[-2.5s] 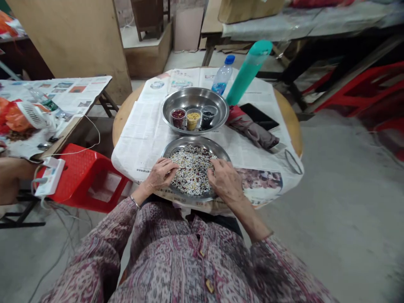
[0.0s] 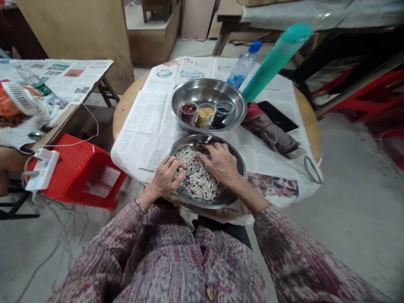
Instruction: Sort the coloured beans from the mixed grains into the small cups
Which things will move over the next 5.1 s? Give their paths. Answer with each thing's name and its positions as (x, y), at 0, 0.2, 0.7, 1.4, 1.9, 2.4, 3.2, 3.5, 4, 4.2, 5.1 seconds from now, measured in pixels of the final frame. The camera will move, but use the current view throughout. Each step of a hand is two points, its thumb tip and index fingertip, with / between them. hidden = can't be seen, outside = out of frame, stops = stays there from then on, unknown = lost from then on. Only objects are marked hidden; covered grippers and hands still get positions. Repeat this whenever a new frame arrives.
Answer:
right hand: (200, 154)/(200, 149) (189, 160)/(188, 154) (180, 175)/(173, 168) (192, 172)/(185, 170) (186, 162)/(185, 162) (191, 180)/(187, 180) (203, 192)/(196, 196) (206, 176)/(194, 174) (180, 158)/(180, 154) (180, 180)/(178, 177) (197, 189)/(194, 192)

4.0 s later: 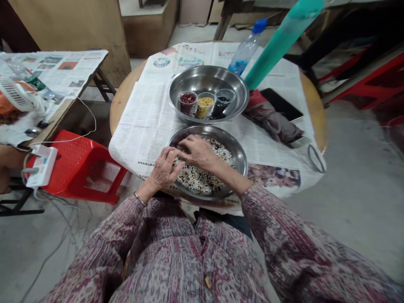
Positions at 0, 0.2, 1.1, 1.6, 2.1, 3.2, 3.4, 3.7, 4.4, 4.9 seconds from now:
right hand: (179, 151)/(179, 147) (179, 173)/(177, 170) (196, 181)/(193, 185) (198, 166)/(193, 159) (196, 151)/(191, 149) (191, 156)/(189, 150) (194, 153)/(190, 151) (198, 178)/(191, 180) (198, 157)/(190, 154) (203, 154)/(200, 154)

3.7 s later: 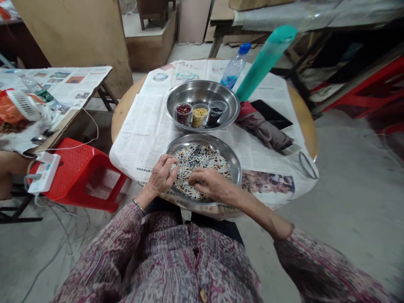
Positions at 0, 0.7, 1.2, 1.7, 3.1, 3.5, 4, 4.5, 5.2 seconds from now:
left hand: (177, 167)/(180, 166) (177, 167)/(179, 166) (177, 167)/(179, 165) (176, 167)/(179, 165) (175, 166)/(179, 165) (190, 187)/(188, 176) (209, 165)/(208, 166) (198, 183)/(203, 173) (185, 167)/(193, 165)
right hand: (195, 184)/(189, 186) (195, 163)/(187, 161) (200, 161)/(197, 161) (190, 174)/(184, 174) (179, 178)/(176, 174) (215, 176)/(212, 177) (219, 178)/(215, 177) (219, 181)/(215, 181) (223, 181)/(222, 171)

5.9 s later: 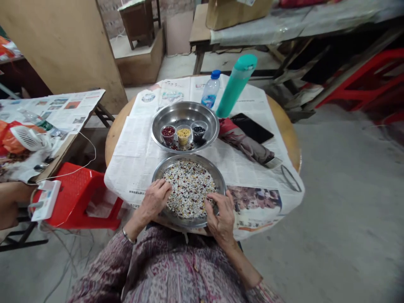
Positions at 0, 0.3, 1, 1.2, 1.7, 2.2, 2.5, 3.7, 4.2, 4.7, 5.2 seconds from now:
left hand: (172, 188)/(172, 192) (170, 198)/(172, 200) (171, 201)/(169, 204) (171, 201)/(169, 204) (171, 201)/(169, 204) (172, 201)/(171, 203) (171, 199)/(171, 203) (170, 199)/(171, 196) stops
right hand: (207, 201)/(206, 197) (203, 202)/(202, 202) (171, 136)/(170, 139) (167, 132)/(165, 134) (167, 131)/(167, 135) (181, 199)/(181, 202) (186, 184)/(184, 186) (175, 201)/(170, 197) (183, 198)/(180, 198) (186, 180)/(185, 173) (197, 193)/(192, 195)

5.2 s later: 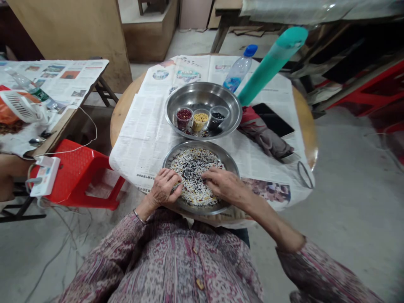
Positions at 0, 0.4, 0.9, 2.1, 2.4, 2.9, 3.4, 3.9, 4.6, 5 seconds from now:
left hand: (181, 184)/(181, 184) (181, 184)/(181, 185) (179, 184)/(182, 174) (195, 171)/(194, 152) (193, 170)/(195, 165) (192, 195)/(205, 198) (191, 165)/(196, 167) (197, 192)/(206, 191) (196, 188)/(198, 173) (203, 176)/(208, 177)
right hand: (207, 181)/(201, 182) (198, 168)/(195, 164) (181, 186)/(177, 182) (205, 164)/(203, 154) (203, 169)/(199, 167) (216, 187)/(209, 185) (213, 186)/(209, 186) (216, 190)/(215, 195) (216, 191)/(215, 185) (220, 193)/(217, 185)

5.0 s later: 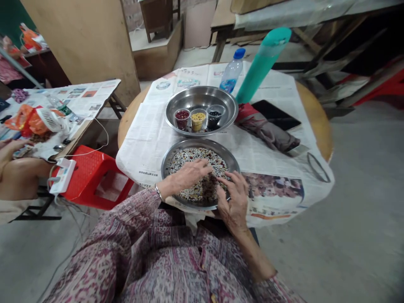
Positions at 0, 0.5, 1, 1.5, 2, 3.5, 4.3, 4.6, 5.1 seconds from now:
left hand: (202, 172)/(208, 173) (202, 184)/(207, 187) (200, 162)/(199, 158) (203, 177)/(212, 178) (212, 178)/(219, 173) (203, 172)/(209, 174) (184, 167)/(188, 165) (202, 182)/(207, 175) (218, 174)/(220, 160)
right hand: (219, 187)/(216, 179) (222, 188)/(217, 179) (223, 187)/(222, 173) (224, 187)/(224, 174) (224, 187)/(225, 173) (224, 187)/(222, 175) (226, 188)/(228, 172) stops

